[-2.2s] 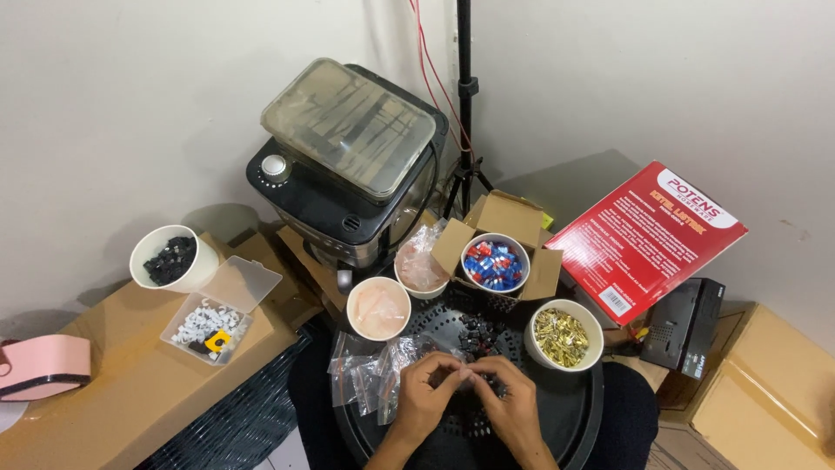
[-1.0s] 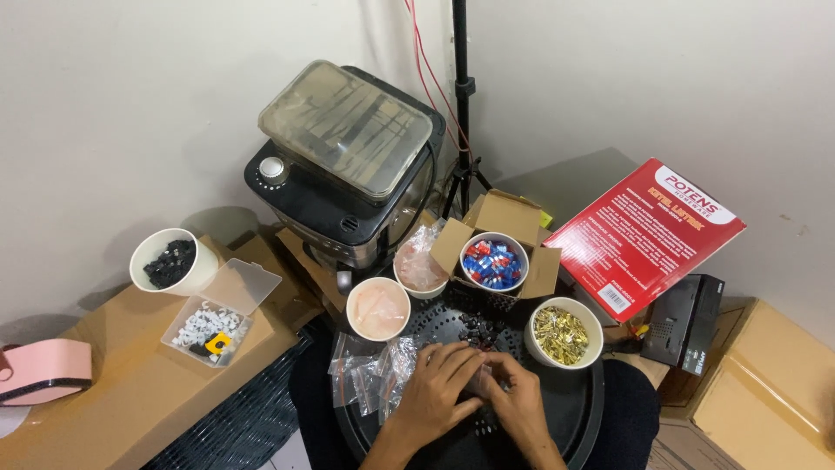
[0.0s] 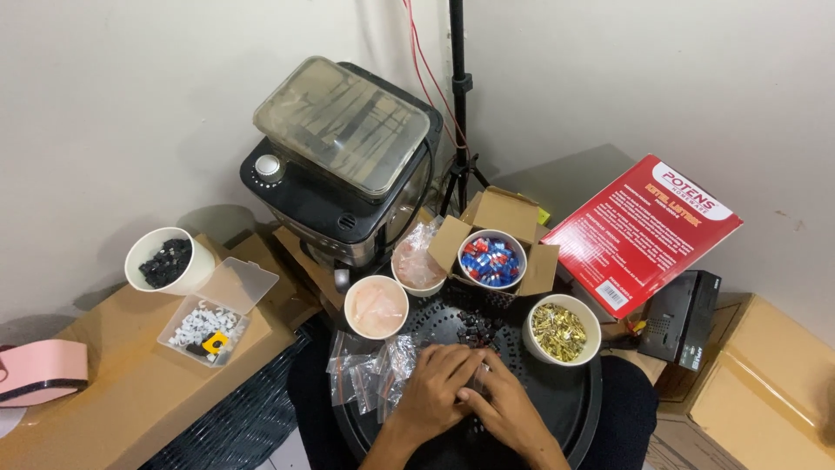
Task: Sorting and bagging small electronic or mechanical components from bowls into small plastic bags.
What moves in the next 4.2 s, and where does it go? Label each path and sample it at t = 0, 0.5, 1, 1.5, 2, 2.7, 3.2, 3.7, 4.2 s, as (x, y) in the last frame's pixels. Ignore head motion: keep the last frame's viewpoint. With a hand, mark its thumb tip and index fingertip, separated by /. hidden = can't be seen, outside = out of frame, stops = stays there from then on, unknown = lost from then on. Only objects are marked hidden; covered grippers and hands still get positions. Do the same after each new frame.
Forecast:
small clear zip bag: (476, 377) (467, 375) (441, 356) (433, 352) (427, 351) (426, 351) (439, 354) (447, 363) (456, 368)
left hand: (480, 385)/(481, 355) (479, 390)/(469, 354) (461, 372)/(440, 330) (451, 365)/(431, 326) (445, 365)/(428, 324) (443, 365)/(426, 324) (456, 367)/(441, 328) (465, 375)/(449, 336) (475, 383)/(457, 341)
right hand: (458, 387)/(455, 371) (466, 390)/(454, 380) (472, 397)/(473, 366) (447, 403)/(446, 378) (458, 386)/(454, 375) (457, 378)/(448, 373) (466, 383)/(465, 371) (476, 367)/(475, 360) (484, 366)/(481, 359)

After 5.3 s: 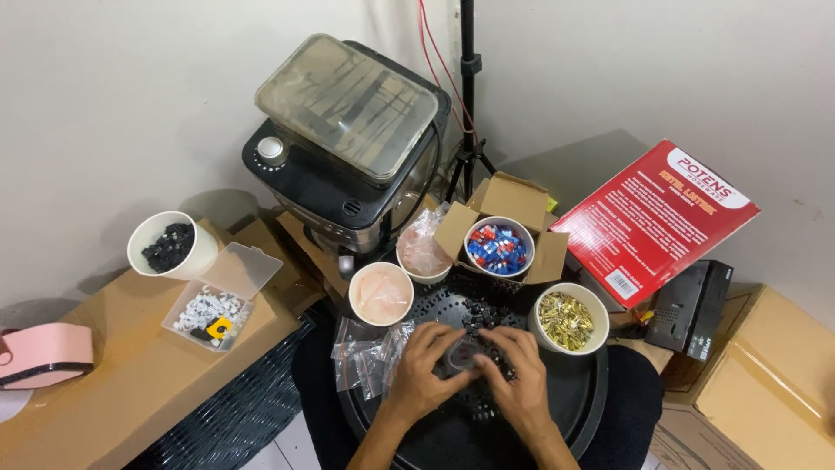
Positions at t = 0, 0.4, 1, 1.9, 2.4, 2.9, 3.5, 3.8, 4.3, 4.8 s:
right hand: (477, 356)/(480, 331) (466, 350)/(467, 331) (483, 337)/(483, 322) (488, 372)/(490, 358) (498, 375)/(490, 363) (486, 364)/(486, 354) (489, 380)/(485, 365) (489, 369)/(491, 355) (482, 367)/(482, 344) (492, 375)/(493, 363)

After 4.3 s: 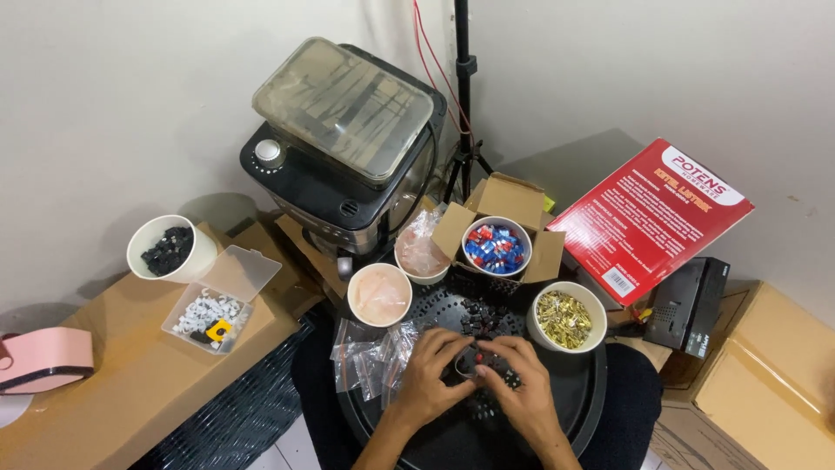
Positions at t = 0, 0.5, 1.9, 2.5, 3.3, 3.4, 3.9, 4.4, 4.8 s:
small clear zip bag: (470, 362) (463, 354) (469, 333) (479, 332) (477, 334) (476, 332) (459, 317) (463, 324) (454, 321)
left hand: (484, 375)/(473, 339) (477, 370)/(466, 332) (468, 358)/(471, 357) (474, 366)/(465, 357) (467, 356)/(465, 353) (466, 353)/(463, 355) (459, 344)/(459, 337) (461, 349)/(461, 349) (453, 345)/(448, 353)
right hand: (480, 367)/(480, 344) (491, 375)/(492, 363) (482, 359)/(484, 354) (479, 357)/(480, 355) (478, 352)/(476, 341) (476, 351)/(475, 338) (464, 337)/(463, 330) stops

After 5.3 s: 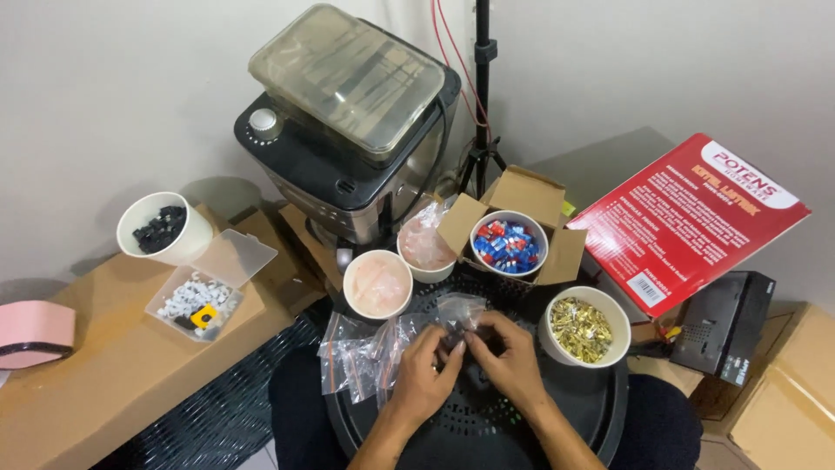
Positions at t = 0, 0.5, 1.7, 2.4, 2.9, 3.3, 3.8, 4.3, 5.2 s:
small clear zip bag: (458, 317) (458, 329) (477, 319) (469, 319) (464, 319) (461, 316) (455, 310) (454, 311) (468, 327)
left hand: (461, 344)/(455, 350) (452, 350)/(449, 354) (464, 334)/(460, 333) (462, 330)/(461, 305) (461, 331)/(463, 305) (457, 329)/(456, 304) (452, 321)/(447, 304) (452, 322)/(452, 311) (467, 336)/(471, 317)
right hand: (468, 334)/(467, 324) (467, 343)/(462, 331) (476, 331)/(468, 321) (477, 338)/(473, 320) (475, 339)/(471, 321) (487, 327)/(483, 312) (479, 350)/(473, 332) (488, 335)/(482, 326) (478, 343)/(478, 341)

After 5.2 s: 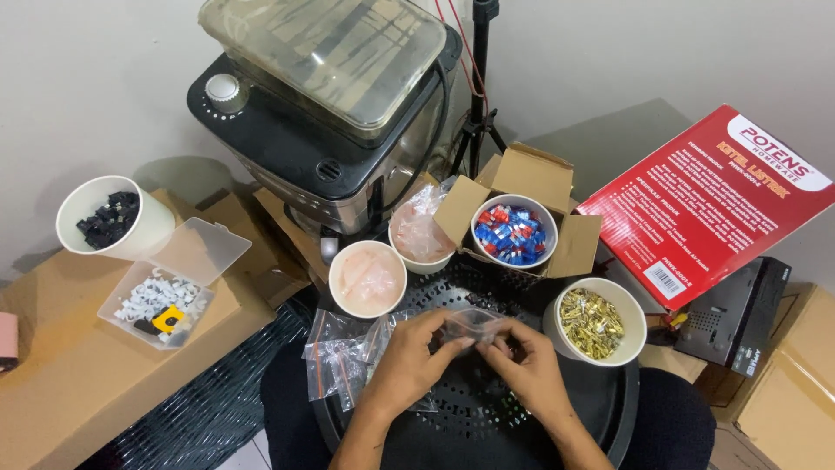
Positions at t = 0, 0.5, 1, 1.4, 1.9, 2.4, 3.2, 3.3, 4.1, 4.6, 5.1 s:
small clear zip bag: (470, 328) (473, 321) (478, 335) (480, 341) (473, 342) (452, 316) (465, 322) (476, 338) (458, 314) (462, 321) (491, 353)
left hand: (470, 340)/(474, 317) (472, 345)/(470, 324) (462, 350)/(469, 333) (463, 353)/(470, 339) (478, 355)/(476, 327) (461, 327)/(464, 303) (465, 331)/(464, 313) (475, 345)/(473, 329) (459, 325)/(459, 307) (461, 329)/(462, 310) (485, 357)/(483, 342)
right hand: (480, 343)/(480, 341) (492, 336)/(483, 329) (511, 334)/(525, 316) (503, 339)/(507, 328) (496, 341)/(498, 328) (474, 347)/(478, 335) (497, 336)/(500, 323) (508, 340)/(512, 326) (473, 379)/(480, 362) (488, 360)/(493, 337) (513, 362)/(515, 330)

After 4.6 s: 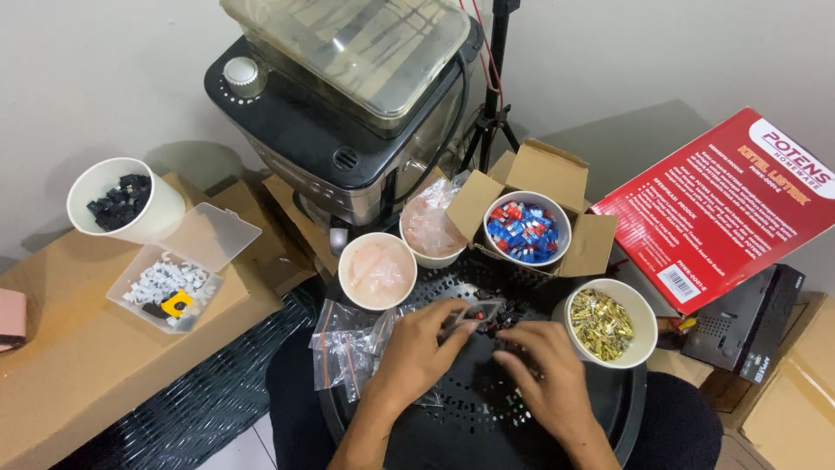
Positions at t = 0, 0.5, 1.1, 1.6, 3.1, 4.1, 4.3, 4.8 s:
small clear zip bag: (472, 316) (501, 349) (480, 323) (497, 349) (500, 352) (499, 356) (490, 361) (499, 361)
left hand: (472, 324)/(473, 305) (495, 353)/(493, 338) (479, 329)/(477, 309) (488, 353)/(488, 332) (490, 356)/(491, 334) (489, 344)/(501, 341) stops
right hand: (497, 356)/(502, 333) (523, 359)/(526, 327) (491, 368)/(489, 350) (509, 356)/(521, 341) (519, 359)/(527, 348) (505, 356)/(496, 346) (497, 360)/(495, 359) (494, 370)/(486, 359)

